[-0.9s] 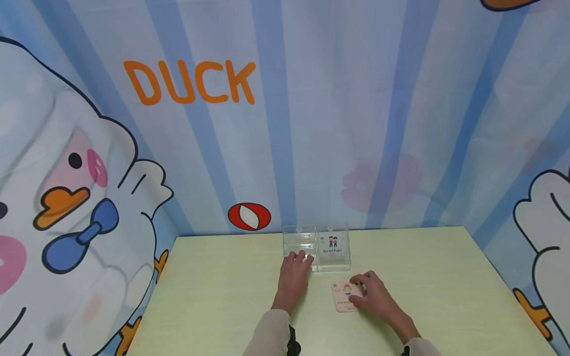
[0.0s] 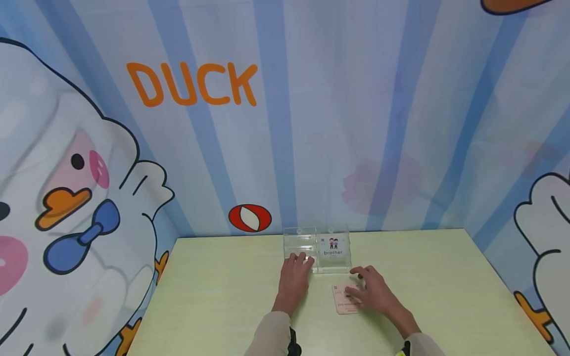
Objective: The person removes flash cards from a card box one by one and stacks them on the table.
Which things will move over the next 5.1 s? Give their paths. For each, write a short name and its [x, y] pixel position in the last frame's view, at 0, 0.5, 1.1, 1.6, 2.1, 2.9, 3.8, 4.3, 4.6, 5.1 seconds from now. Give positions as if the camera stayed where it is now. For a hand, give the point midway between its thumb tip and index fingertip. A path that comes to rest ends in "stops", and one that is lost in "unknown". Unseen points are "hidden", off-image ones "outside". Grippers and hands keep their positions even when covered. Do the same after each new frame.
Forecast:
white 'brother' flash card: [333, 248] [333, 248] [333, 248] [333, 248] [333, 249] [333, 252] [335, 248] [343, 257] [346, 265] [345, 280]
right hand: [343, 273] [340, 259] [337, 244] [337, 243] [338, 243] [332, 245] [335, 239] [340, 243] [341, 249] [341, 262]

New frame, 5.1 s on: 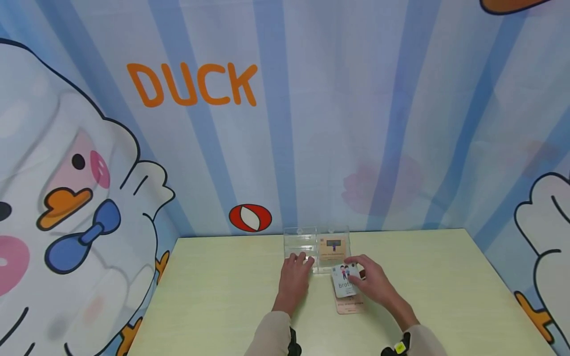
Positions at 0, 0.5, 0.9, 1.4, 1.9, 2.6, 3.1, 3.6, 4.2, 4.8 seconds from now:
white 'brother' flash card: [346, 280] [349, 292] [348, 294] stops
right hand: [341, 261] [344, 272] [344, 275] [344, 278] [343, 280] [343, 276] [344, 257] [339, 243] stops

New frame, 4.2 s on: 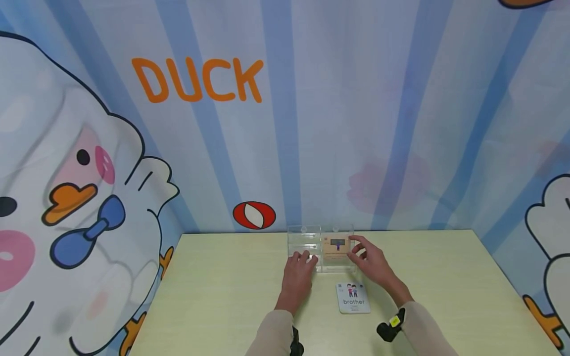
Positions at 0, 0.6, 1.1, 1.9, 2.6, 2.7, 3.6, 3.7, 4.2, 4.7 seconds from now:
orange flash card: [337, 247] [337, 250] [337, 251] [336, 243] [344, 253] [345, 257] [353, 290] [353, 293] stops
right hand: [343, 240] [343, 241] [340, 241] [338, 237] [342, 244] [343, 246] [349, 273] [349, 275] stops

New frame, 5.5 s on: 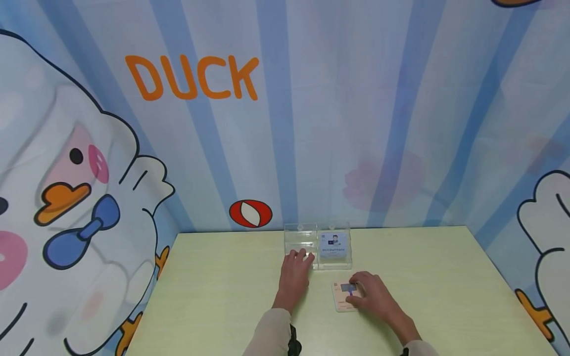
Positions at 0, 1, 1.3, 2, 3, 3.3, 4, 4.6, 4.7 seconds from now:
blue flash card with a man: [333, 244] [333, 244] [333, 244] [333, 244] [333, 245] [335, 245] [345, 268] [349, 289] [349, 290]
right hand: [342, 281] [340, 252] [339, 241] [339, 240] [335, 240] [338, 238] [344, 255] [345, 272] [346, 273]

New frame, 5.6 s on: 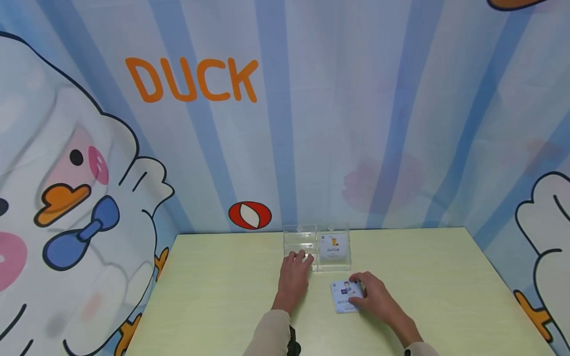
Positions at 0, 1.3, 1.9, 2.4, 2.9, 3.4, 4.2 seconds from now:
'juice' flash card: [333, 246] [333, 246] [333, 246] [332, 247] [333, 243] [341, 253] [347, 286]
right hand: [344, 281] [343, 265] [336, 242] [333, 240] [334, 242] [338, 243] [344, 268]

